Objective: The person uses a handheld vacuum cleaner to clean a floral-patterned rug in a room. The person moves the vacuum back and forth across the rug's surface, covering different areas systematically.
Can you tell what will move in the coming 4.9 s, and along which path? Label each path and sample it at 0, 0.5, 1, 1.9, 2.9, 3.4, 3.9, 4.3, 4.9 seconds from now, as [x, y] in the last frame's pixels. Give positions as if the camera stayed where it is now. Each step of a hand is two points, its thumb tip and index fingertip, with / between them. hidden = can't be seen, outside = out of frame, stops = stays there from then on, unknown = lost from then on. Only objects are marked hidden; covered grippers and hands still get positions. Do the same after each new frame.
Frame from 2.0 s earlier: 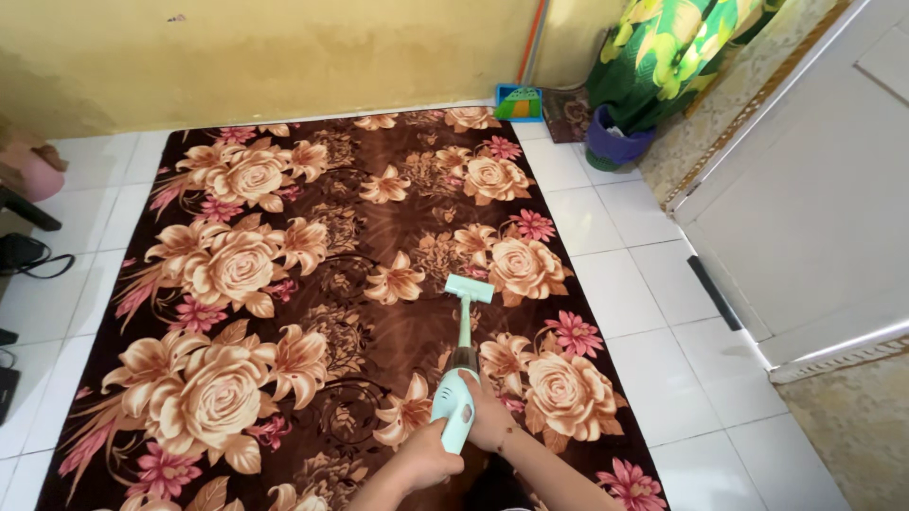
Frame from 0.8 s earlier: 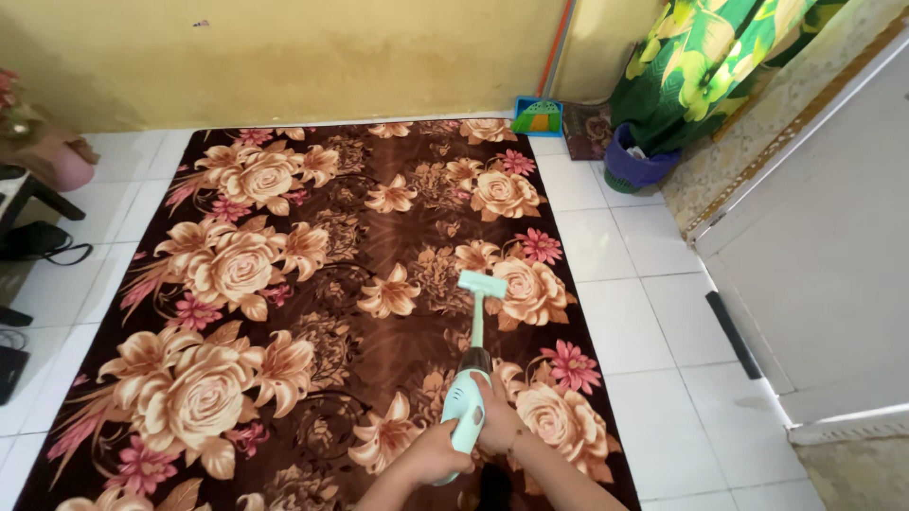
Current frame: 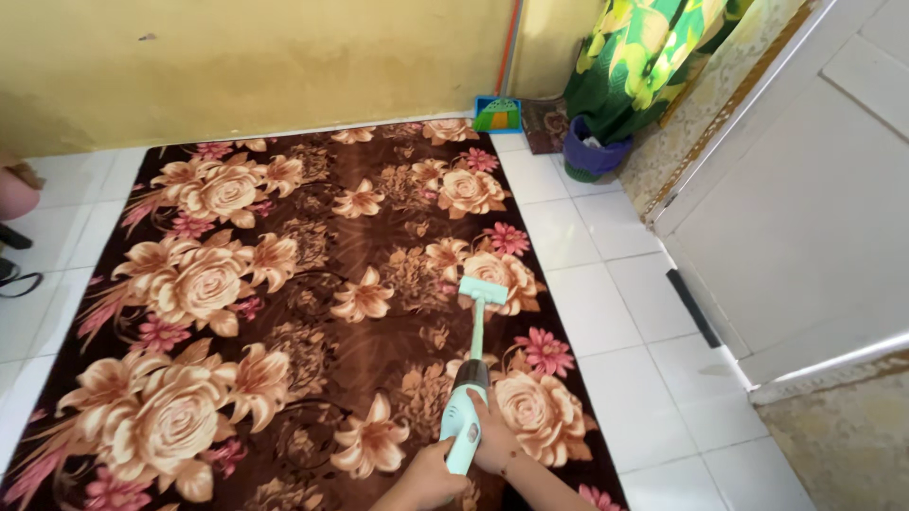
mint green handheld vacuum cleaner: [470, 383] [502, 293] [463, 340] [431, 324] [313, 462] [329, 397] [330, 365] [207, 450] [181, 456]
left hand: [465, 477]/[474, 443] [515, 362]/[510, 345] [463, 419]/[459, 403] [443, 398]/[440, 375] outside [316, 493]/[320, 465] [323, 454]/[319, 429] outside outside
right hand: [460, 436]/[470, 387] [500, 347]/[505, 302] [456, 399]/[459, 343] [434, 378]/[434, 334] outside/[320, 460] [332, 457]/[346, 397] [330, 419]/[340, 369] outside/[219, 445] outside/[211, 452]

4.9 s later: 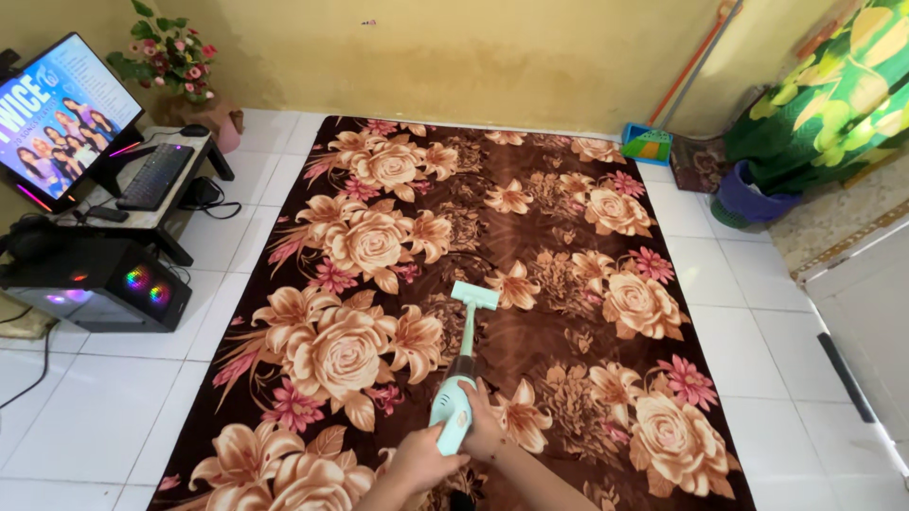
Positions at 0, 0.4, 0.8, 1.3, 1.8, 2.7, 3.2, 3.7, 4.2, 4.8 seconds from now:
mint green handheld vacuum cleaner: [459, 376] [460, 311] [449, 334] [320, 394] [350, 366] [270, 373] [203, 402] [250, 355] [271, 329] [86, 382]
left hand: [464, 460]/[455, 437] [454, 370]/[452, 356] [438, 405]/[438, 378] [286, 478]/[287, 463] [339, 446]/[329, 414] [229, 459]/[230, 441] [135, 494]/[142, 478] [205, 429]/[213, 418] [233, 402]/[247, 388] [6, 474]/[27, 457]
right hand: [447, 438]/[461, 382] [449, 365]/[463, 317] [435, 386]/[443, 340] [305, 458]/[320, 391] [344, 428]/[352, 371] [239, 437]/[279, 367] [160, 472]/[215, 397] [231, 418]/[265, 360] [245, 384]/[275, 326] [62, 455]/[108, 380]

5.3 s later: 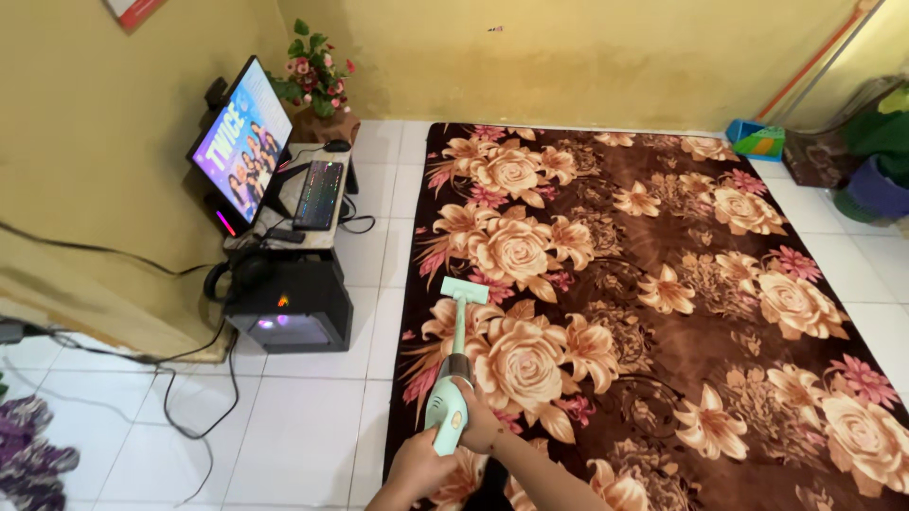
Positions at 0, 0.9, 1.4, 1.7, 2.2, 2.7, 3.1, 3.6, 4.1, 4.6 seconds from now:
mint green handheld vacuum cleaner: [453, 376] [483, 231] [476, 187] [485, 149] [493, 138] [466, 176] [466, 177] [493, 123] [494, 122] [436, 156]
left hand: [452, 453]/[452, 435] [486, 275]/[481, 265] [477, 220]/[472, 219] [487, 177]/[480, 176] [501, 153]/[492, 158] [463, 210]/[458, 210] [461, 213]/[460, 210] [493, 149]/[491, 146] [499, 151]/[495, 149] [426, 185]/[425, 184]
right hand: [441, 434]/[454, 374] [473, 276]/[482, 237] [468, 226]/[473, 194] [478, 186]/[482, 152] [493, 174]/[493, 142] [453, 215]/[465, 180] [454, 216]/[464, 180] [484, 158]/[490, 129] [487, 151]/[490, 125] [424, 198]/[434, 165]

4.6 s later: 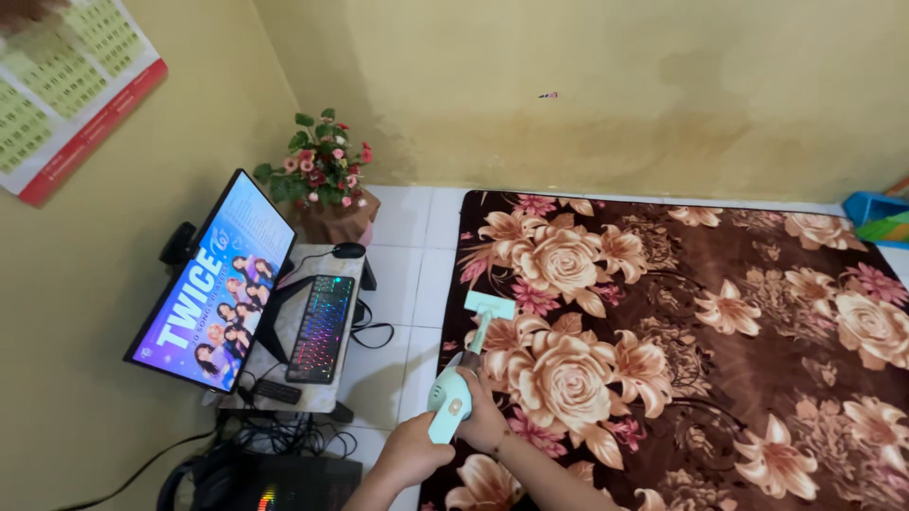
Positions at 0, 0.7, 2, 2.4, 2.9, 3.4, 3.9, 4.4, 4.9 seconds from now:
mint green handheld vacuum cleaner: [462, 368] [478, 307] [508, 315] [495, 347] [519, 314] [570, 247] [587, 261] [595, 330] [593, 338]
left hand: [445, 450]/[444, 433] [472, 370]/[473, 354] [494, 385]/[495, 362] [478, 426]/[478, 409] [512, 386]/[511, 362] [577, 298]/[573, 287] [597, 318]/[587, 297] [591, 400]/[583, 388] [594, 408]/[589, 387]
right hand: [443, 429]/[458, 368] [464, 356]/[479, 309] [491, 364]/[510, 321] [474, 395]/[494, 347] [500, 362]/[517, 318] [558, 292]/[568, 258] [578, 310]/[587, 272] [573, 382]/[594, 339] [578, 387]/[573, 357]

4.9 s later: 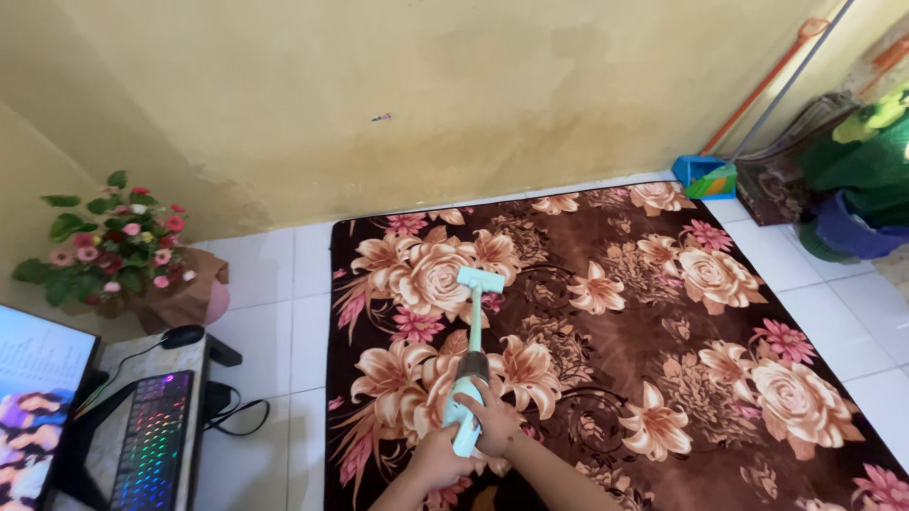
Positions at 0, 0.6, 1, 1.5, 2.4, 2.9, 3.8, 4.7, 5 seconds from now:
mint green handheld vacuum cleaner: [470, 376] [520, 252] [523, 230] [513, 238] [532, 238] [610, 233] [620, 272] [613, 314] [614, 259]
left hand: [477, 463]/[471, 437] [541, 312]/[533, 298] [531, 282]/[523, 276] [512, 290]/[506, 281] [539, 291]/[527, 280] [634, 283]/[619, 278] [635, 333]/[620, 330] [630, 389]/[615, 371] [636, 310]/[618, 309]
right hand: [470, 429]/[458, 398] [537, 298]/[516, 273] [530, 275]/[517, 246] [504, 286]/[498, 252] [537, 288]/[515, 259] [615, 287]/[592, 261] [616, 324]/[603, 285] [606, 373]/[597, 331] [605, 311]/[601, 273]

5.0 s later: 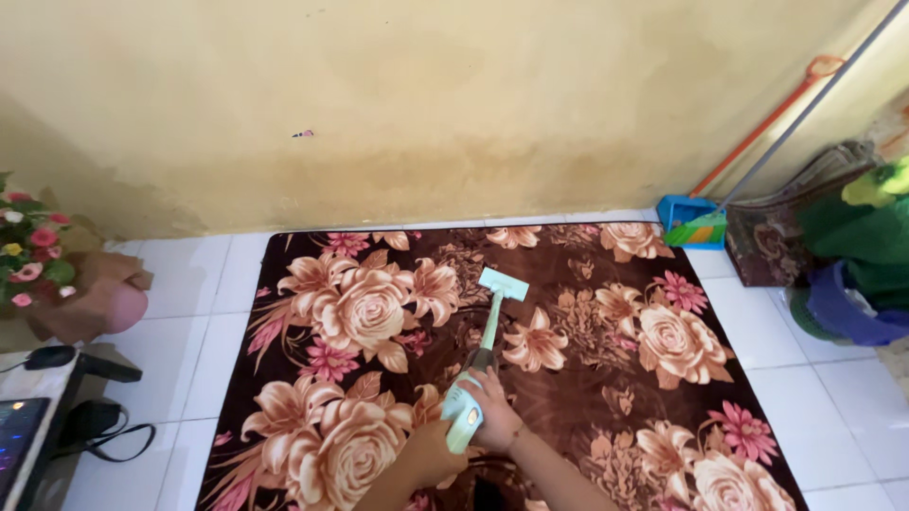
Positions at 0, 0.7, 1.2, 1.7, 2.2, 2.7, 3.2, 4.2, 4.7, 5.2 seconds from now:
mint green handheld vacuum cleaner: [476, 369] [418, 381] [326, 425] [396, 367] [405, 367] [280, 456] [310, 397] outside [199, 491] [244, 410]
left hand: [469, 453]/[458, 440] [397, 470]/[393, 444] outside [388, 454]/[380, 440] [401, 458]/[392, 437] outside [295, 491]/[290, 475] outside outside [231, 502]/[228, 484]
right hand: [458, 429]/[461, 382] [398, 443]/[402, 389] [302, 501]/[305, 440] [394, 430]/[386, 389] [409, 434]/[402, 381] outside/[267, 473] [318, 467]/[304, 418] outside outside/[200, 504] [251, 477]/[242, 427]

